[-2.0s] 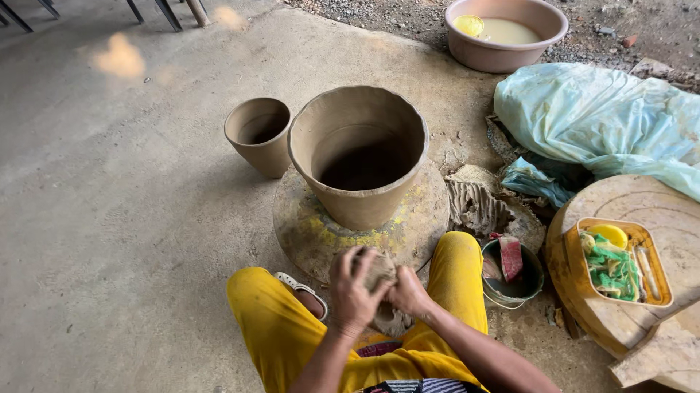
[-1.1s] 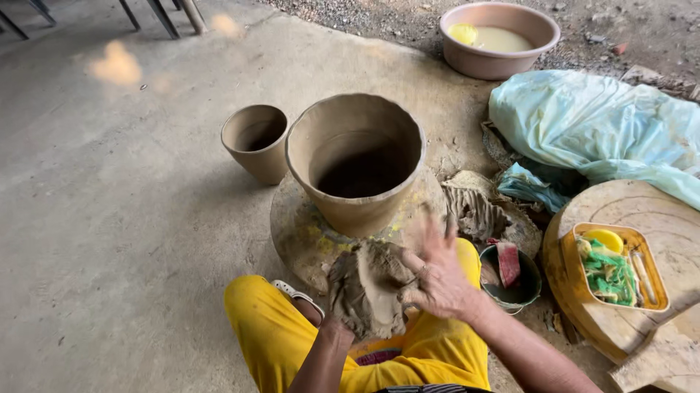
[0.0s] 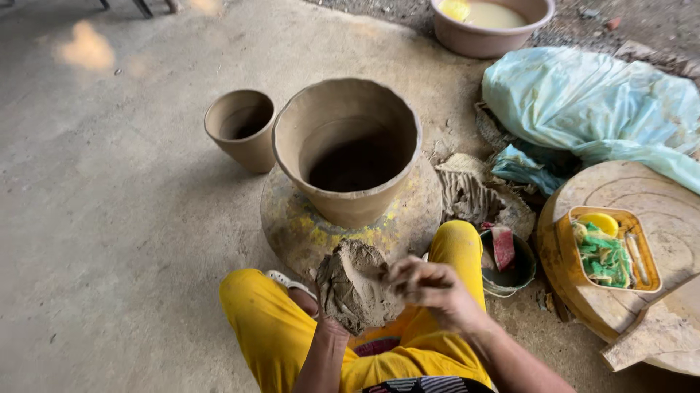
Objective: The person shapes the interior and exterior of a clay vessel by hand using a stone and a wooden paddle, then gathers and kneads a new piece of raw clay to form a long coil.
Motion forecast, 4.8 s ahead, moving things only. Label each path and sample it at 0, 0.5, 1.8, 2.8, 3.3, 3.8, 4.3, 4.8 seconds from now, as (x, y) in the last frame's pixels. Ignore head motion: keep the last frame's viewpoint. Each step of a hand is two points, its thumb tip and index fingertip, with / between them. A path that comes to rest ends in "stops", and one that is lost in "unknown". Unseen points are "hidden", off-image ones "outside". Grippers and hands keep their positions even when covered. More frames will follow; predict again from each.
piece of raw clay: (355, 286) (356, 291) (362, 279) (370, 272) (349, 271) (373, 246) (370, 246) (354, 266)
left hand: (321, 276)/(347, 255) (329, 277)/(350, 260) (358, 264)/(340, 239) (362, 273)/(353, 237) (348, 272)/(336, 242) (383, 274)/(350, 220) (376, 273)/(354, 217) (357, 269)/(348, 242)
right hand: (406, 302)/(410, 303) (587, 378)/(593, 354) (372, 325)/(393, 250) (380, 307)/(393, 252) (371, 334)/(384, 254) (384, 296)/(408, 234) (371, 297)/(404, 238) (406, 304)/(405, 233)

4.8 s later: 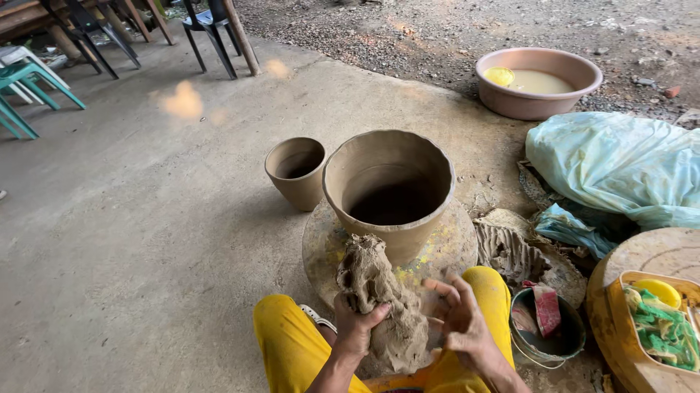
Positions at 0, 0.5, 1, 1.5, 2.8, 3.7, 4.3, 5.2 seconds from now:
piece of raw clay: (383, 300) (394, 284) (399, 288) (379, 270) (385, 274) (415, 291) (423, 304) (432, 249)
left hand: (386, 302)/(379, 276) (419, 329)/(401, 268) (400, 317)/(378, 253) (401, 306)/(386, 273) (429, 337)/(408, 277) (402, 324)/(370, 294) (433, 356)/(437, 309) (431, 354)/(413, 267)
right hand: (433, 344)/(436, 274) (394, 345)/(427, 277) (396, 365)/(415, 274) (404, 358)/(416, 272) (401, 325)/(403, 288) (425, 284)/(437, 238) (429, 322)/(414, 254) (420, 269)/(445, 215)

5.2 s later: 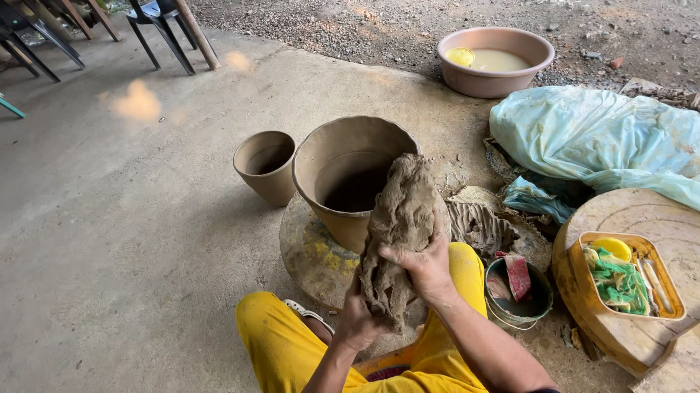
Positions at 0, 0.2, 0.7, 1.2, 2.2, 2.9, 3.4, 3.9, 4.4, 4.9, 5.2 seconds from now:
piece of raw clay: (398, 238) (391, 244) (398, 231) (403, 219) (368, 239) (363, 251) (376, 259) (369, 280) (385, 271) (391, 264) (393, 262)
left hand: (403, 339)/(383, 258) (403, 337)/(394, 281) (402, 312)/(374, 249) (405, 288)/(351, 243) (395, 294)/(387, 269) (393, 302)/(372, 265) (394, 301)/(380, 273) (391, 306)/(371, 236) (401, 311)/(378, 245) (381, 344)/(392, 271) (408, 334)/(401, 278)
right hand: (387, 258)/(408, 205) (463, 266)/(410, 192) (377, 243)/(397, 198) (383, 227)/(417, 184) (374, 279)/(411, 178) (354, 284)/(365, 205) (361, 293)/(378, 194) (352, 280)/(347, 232) (363, 251)/(362, 204) (374, 236)/(376, 187) (377, 224)/(378, 177)

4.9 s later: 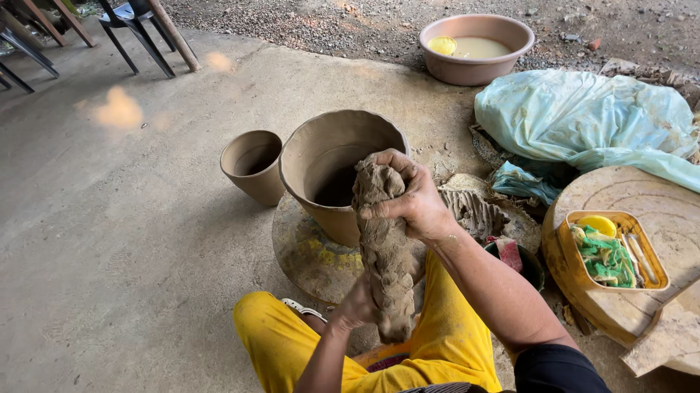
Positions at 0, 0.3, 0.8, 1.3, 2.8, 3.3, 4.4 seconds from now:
piece of raw clay: (385, 247) (386, 244) (385, 234) (372, 255) (358, 261) (362, 253) (373, 238)
left hand: (378, 325)/(386, 255) (405, 315)/(396, 261) (401, 335)/(399, 292) (392, 310)/(348, 266) (378, 324)/(391, 272) (386, 316)/(385, 271) (396, 337)/(390, 312)
right hand: (366, 219)/(366, 171) (368, 207)/(367, 160) (371, 197)/(372, 151) (345, 237)/(352, 197) (339, 243)/(330, 208) (337, 225)/(331, 191) (353, 192)/(353, 160)

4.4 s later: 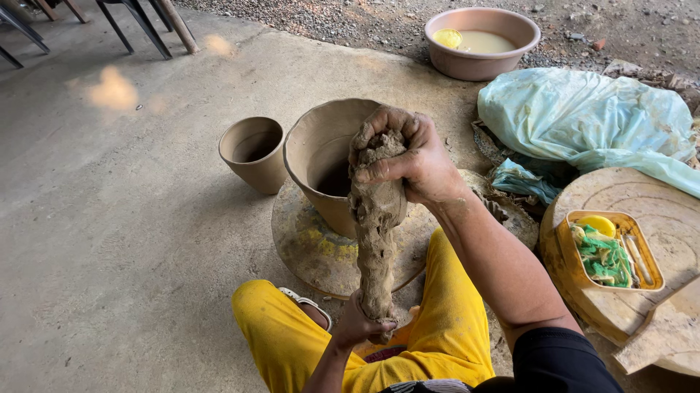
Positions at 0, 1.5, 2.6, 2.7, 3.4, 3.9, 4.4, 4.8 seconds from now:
piece of raw clay: (377, 227) (367, 251) (370, 236) (384, 216) (506, 140) (491, 153) (489, 156) (484, 153)
left hand: (394, 327)/(388, 301) (364, 289)/(375, 248) (352, 273)/(365, 254) (383, 289)/(391, 269) (348, 214)/(360, 167) (361, 217)/(356, 176) (356, 214)/(335, 176) (347, 213)/(329, 183)
right hand: (364, 178)/(365, 145) (377, 277)/(361, 158) (338, 211)/(344, 168) (356, 187)/(364, 145) (618, 72)/(614, 67) (584, 102)/(613, 84) (592, 92)/(598, 80) (598, 96)/(602, 88)

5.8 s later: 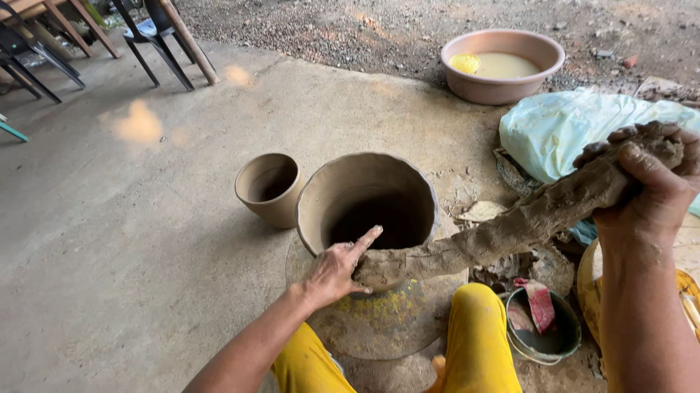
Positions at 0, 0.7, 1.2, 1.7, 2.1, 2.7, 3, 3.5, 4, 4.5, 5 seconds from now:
piece of raw clay: (523, 224) (511, 206) (504, 193) (507, 181) (515, 188) (486, 217) (469, 221) (462, 227) (455, 231) (450, 228) (447, 231)
large clay pot: (367, 218) (367, 218) (362, 223) (361, 223) (360, 221) (362, 223) (360, 225) (360, 224) (356, 230) stops
left hand: (368, 297)/(374, 225) (374, 303)/(390, 223) (382, 302)/(400, 221) (406, 286)/(412, 215) (406, 279)/(412, 220) (381, 305)/(404, 229) (372, 302)/(395, 226) (368, 307)/(392, 226) (380, 312)/(399, 224) (388, 298)/(402, 217) (403, 303)/(406, 209)
right hand: (623, 161)/(651, 142) (586, 118)/(616, 98) (577, 100)/(605, 80) (574, 99)/(600, 80) (584, 106)/(614, 91) (563, 135)/(589, 117) (545, 139)/(568, 123) (537, 146)/(561, 132) (530, 146)/(553, 133) (532, 140)/(554, 130) (530, 137)/(550, 128)

